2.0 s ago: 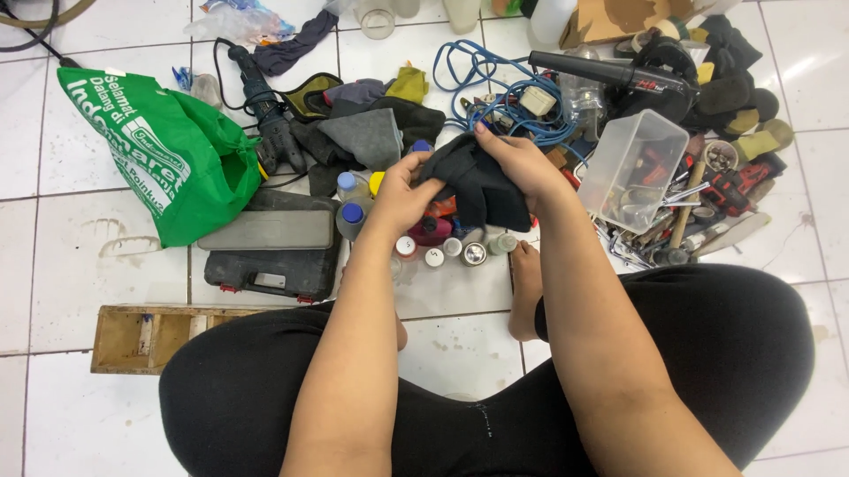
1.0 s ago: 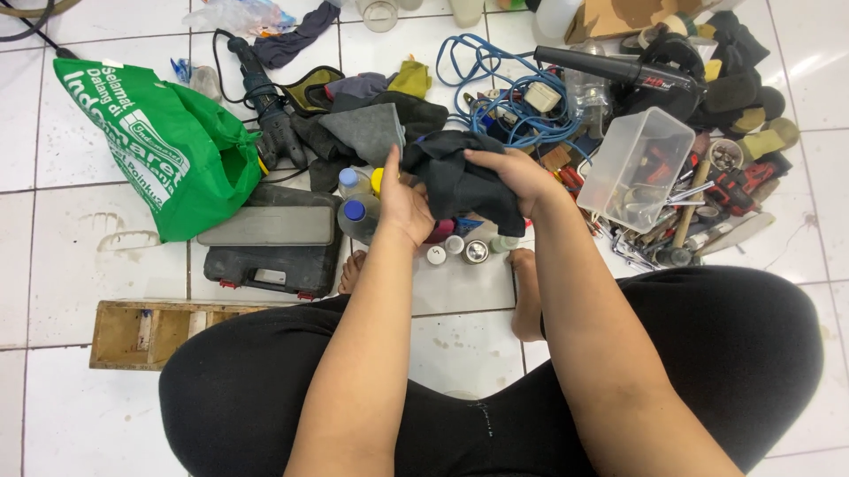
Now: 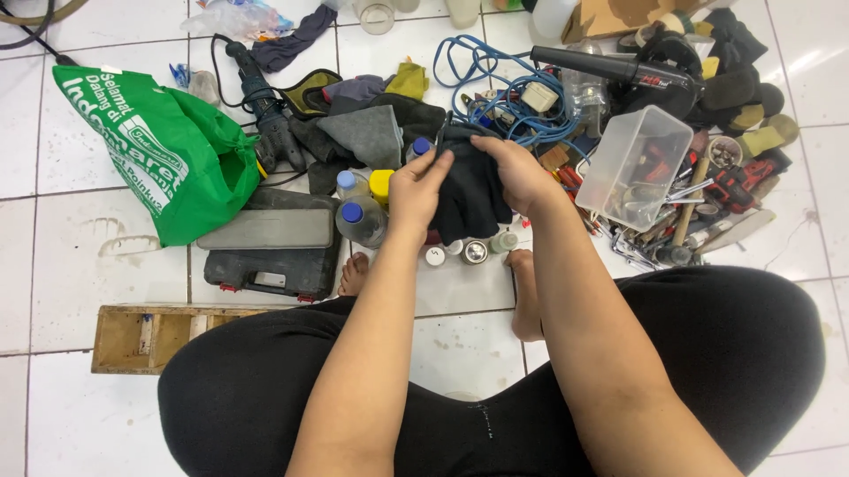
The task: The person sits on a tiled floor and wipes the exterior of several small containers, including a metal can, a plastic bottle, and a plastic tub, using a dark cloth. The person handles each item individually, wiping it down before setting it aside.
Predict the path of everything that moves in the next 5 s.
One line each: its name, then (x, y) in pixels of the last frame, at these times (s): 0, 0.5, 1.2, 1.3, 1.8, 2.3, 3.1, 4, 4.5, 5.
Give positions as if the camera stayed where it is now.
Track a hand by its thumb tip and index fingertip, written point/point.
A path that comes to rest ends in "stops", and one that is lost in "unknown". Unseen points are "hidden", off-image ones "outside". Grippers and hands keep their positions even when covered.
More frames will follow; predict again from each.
dark cloth: (468, 188) (473, 188) (456, 173) (455, 174) (457, 160) (410, 121) (418, 111) (415, 92) (414, 92) (399, 85)
frosted plastic measuring cup: (405, 7) (405, 7) (405, 7) (405, 7) (405, 7) (405, 7) (405, 7) (424, 2) (428, 31) (432, 48)
left hand: (447, 152)/(439, 147) (460, 153)/(457, 138) (438, 145)/(441, 157) (437, 142)/(438, 146) (440, 142)/(421, 132) (428, 110)/(402, 110) (431, 96)/(406, 101) (432, 66)/(406, 93) (432, 68)/(403, 79) (393, 59)/(372, 73)
right hand: (455, 136)/(468, 138) (456, 141)/(458, 153) (460, 132)/(461, 141) (466, 123)/(473, 146) (468, 121)/(471, 128) (429, 123)/(432, 115) (412, 41)/(417, 25) (417, 21)/(414, 14) (422, 36)/(425, 30) (438, 52)/(452, 46)

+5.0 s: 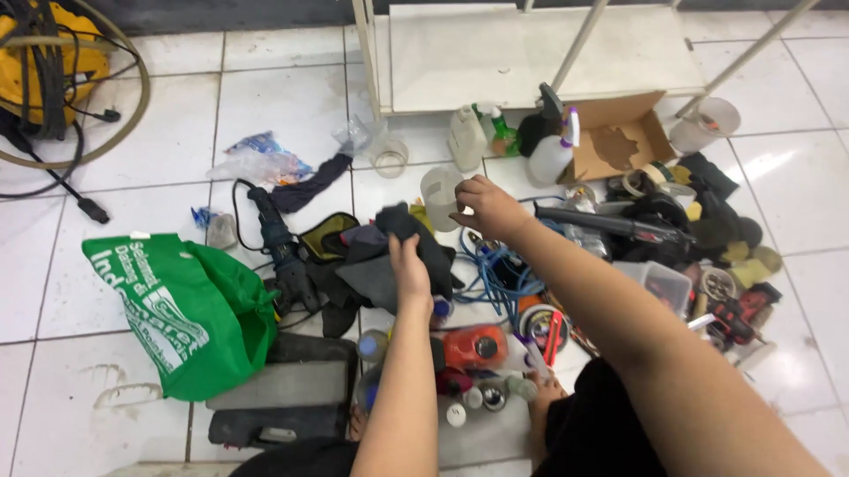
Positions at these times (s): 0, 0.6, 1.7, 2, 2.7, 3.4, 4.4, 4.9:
dark cloth: (418, 245) (466, 316) (449, 263) (457, 265) (469, 256) (470, 300) (438, 302) (439, 291)
frosted plastic measuring cup: (443, 197) (471, 285) (478, 308) (484, 295) (510, 244) (493, 260) (458, 264) (474, 268)
left hand: (414, 228)/(390, 230) (432, 270)/(462, 265) (446, 265)/(479, 265) (440, 271)/(471, 255) (477, 290)/(488, 282) (497, 271)/(482, 292) (454, 285)/(431, 260) (465, 284)/(448, 264)
right hand: (453, 214)/(466, 210) (487, 319)/(514, 322) (470, 361)/(467, 295) (474, 334)/(477, 269) (504, 247)/(515, 223) (507, 252)/(504, 223) (501, 266)/(493, 253) (485, 322)/(487, 261)

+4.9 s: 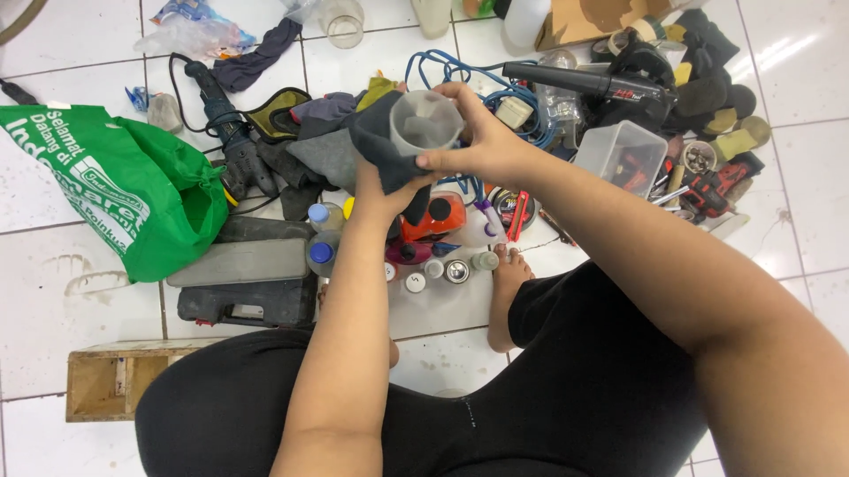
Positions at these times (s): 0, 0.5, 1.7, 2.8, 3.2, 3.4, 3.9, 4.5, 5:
dark cloth: (385, 148) (412, 169) (496, 273) (481, 316) (494, 322) (509, 327) (475, 238) (380, 248) (410, 222)
frosted plastic measuring cup: (426, 127) (454, 158) (536, 231) (511, 267) (513, 265) (520, 265) (519, 269) (517, 276) (517, 276)
left hand: (407, 132)/(398, 124) (453, 169)/(433, 159) (541, 281)/(506, 260) (513, 320)/(492, 307) (538, 333)/(506, 313) (572, 349)/(527, 315) (508, 248)/(491, 211) (370, 222)/(350, 214) (406, 218)/(391, 199)
right hand: (422, 162)/(429, 101) (426, 183)/(462, 118) (509, 241)/(568, 211) (490, 278)/(519, 247) (487, 274)/(527, 236) (504, 266)/(535, 242) (504, 197)/(499, 219) (377, 232)/(379, 231) (432, 199)/(426, 209)

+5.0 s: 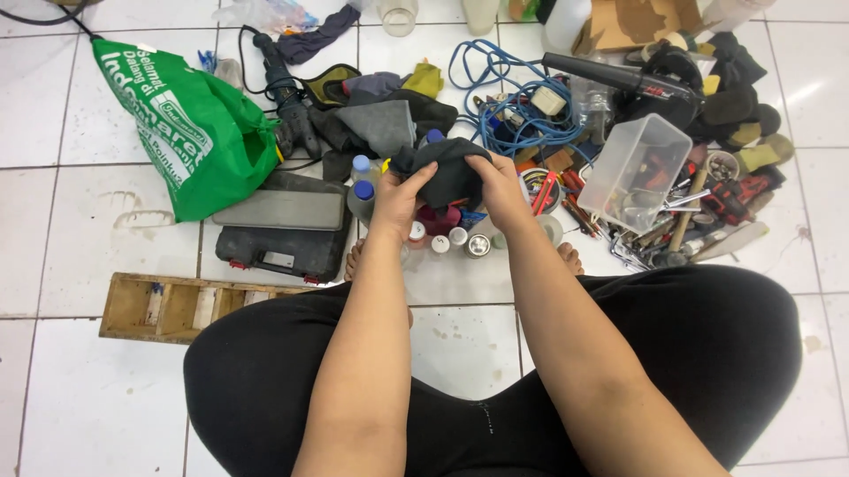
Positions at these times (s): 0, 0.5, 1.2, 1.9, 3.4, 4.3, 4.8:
dark cloth: (446, 172) (461, 196) (463, 181) (451, 159) (419, 92) stops
small clear round jar: (398, 17) (398, 17) (398, 17) (398, 17) (398, 17) (398, 17) (422, 19)
left hand: (444, 165)/(430, 150) (453, 167)/(441, 164) (434, 178)/(431, 167) (444, 124)/(441, 130) (418, 68)/(406, 77) (425, 74)/(408, 85) (426, 81)/(411, 88)
right hand: (469, 152)/(462, 162) (487, 143)/(473, 165) (471, 185)/(473, 159) (466, 123)/(468, 116) (411, 67)/(412, 36) (393, 35)/outside (411, 48)/(401, 31)

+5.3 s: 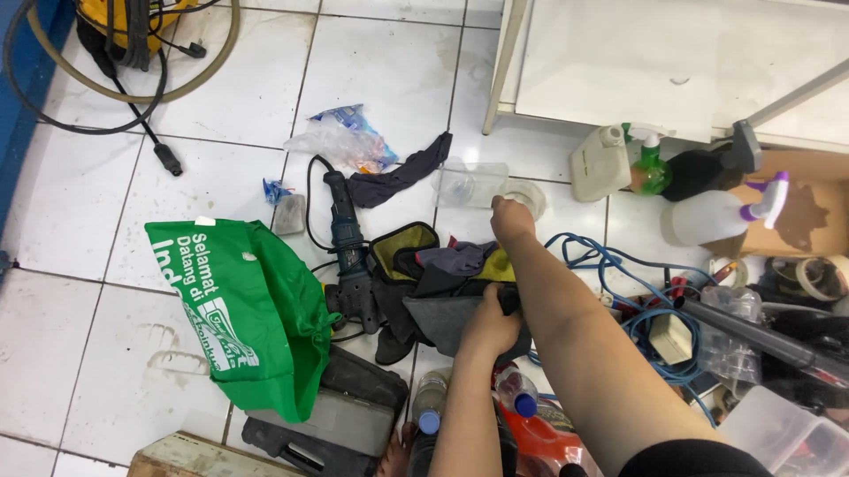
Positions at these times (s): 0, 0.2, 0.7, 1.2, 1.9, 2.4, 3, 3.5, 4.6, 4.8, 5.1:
dark cloth: (511, 315) (507, 321) (511, 335) (519, 397) outside outside outside (519, 417) (523, 383) (526, 406) (512, 440)
small clear round jar: (524, 200) (521, 207) (528, 217) (568, 269) (596, 415) (571, 457) (606, 399) (562, 354) (552, 354) (552, 363) (552, 363)
clear rectangular plastic tub: (474, 184) (473, 189) (482, 198) (509, 243) (511, 427) (495, 464) (507, 431) (508, 354) (526, 309) (534, 320) (535, 362)
clear round plastic cup: (456, 183) (455, 186) (462, 187) (480, 230) (479, 414) (464, 456) (477, 419) (480, 346) (507, 300) (524, 326) (513, 356)
left hand: (517, 308)/(499, 288) (515, 312)/(499, 290) (519, 323)/(495, 305) (534, 379)/(499, 351) outside/(448, 426) outside/(455, 453) (505, 465)/(459, 412) (512, 385)/(466, 353) (523, 340)/(491, 323) (539, 363)/(506, 338) (523, 398)/(489, 360)
right hand: (502, 215)/(499, 213) (501, 219)/(500, 217) (506, 232)/(506, 225) (535, 281)/(537, 271) (553, 428)/(555, 416) (533, 472)/(523, 449) (591, 417)/(586, 405) (568, 386)/(560, 372) (552, 350)/(548, 329) (600, 321)/(589, 312) (629, 363)/(601, 338)

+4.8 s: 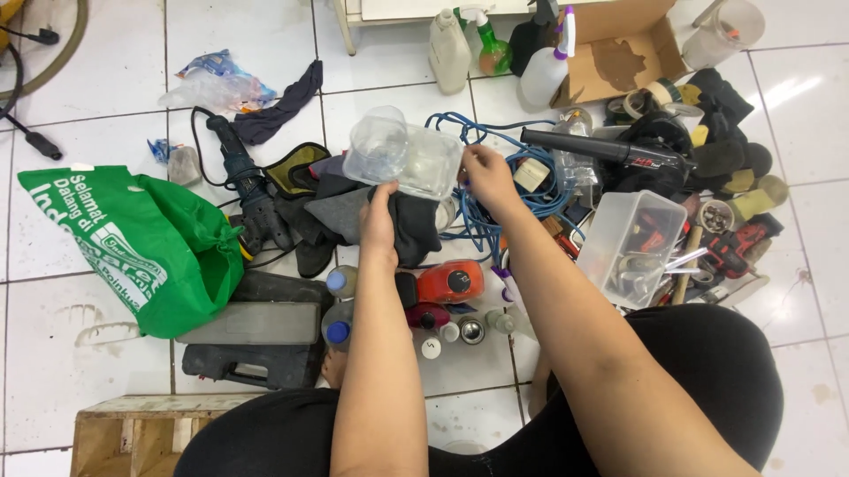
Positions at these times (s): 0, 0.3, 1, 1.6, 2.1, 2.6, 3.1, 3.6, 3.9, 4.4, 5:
dark cloth: (414, 228) (407, 255) (408, 289) (422, 255) (411, 224) (400, 194) (437, 147) (441, 174) (444, 181) (433, 153) (453, 181)
clear rectangular plastic tub: (405, 158) (400, 173) (406, 215) (425, 188) (430, 188) (447, 196) hidden hidden hidden hidden hidden
clear round plastic cup: (379, 142) (373, 161) (429, 184) (439, 184) (442, 192) (454, 187) (490, 145) (473, 157) (465, 176) (470, 163) (488, 149)
left hand: (402, 174)/(389, 185) (391, 198)/(377, 204) (400, 239)/(378, 239) (418, 208)/(397, 216) (399, 176)/(383, 188) (393, 179)/(381, 176) (444, 137)/(431, 141) (414, 164)/(437, 163) (419, 157)/(454, 156) (437, 165)/(433, 135) (433, 172)/(457, 159)
right hand: (463, 151)/(458, 153) (465, 147)/(447, 142) (429, 214)/(448, 205) (439, 209)/(459, 199) (451, 227)/(461, 217) (452, 209)/(464, 203) (470, 147)/(520, 108) (435, 191)/(483, 116) (441, 211)/(464, 136) (439, 179)/(467, 133) (471, 147)/(494, 115)

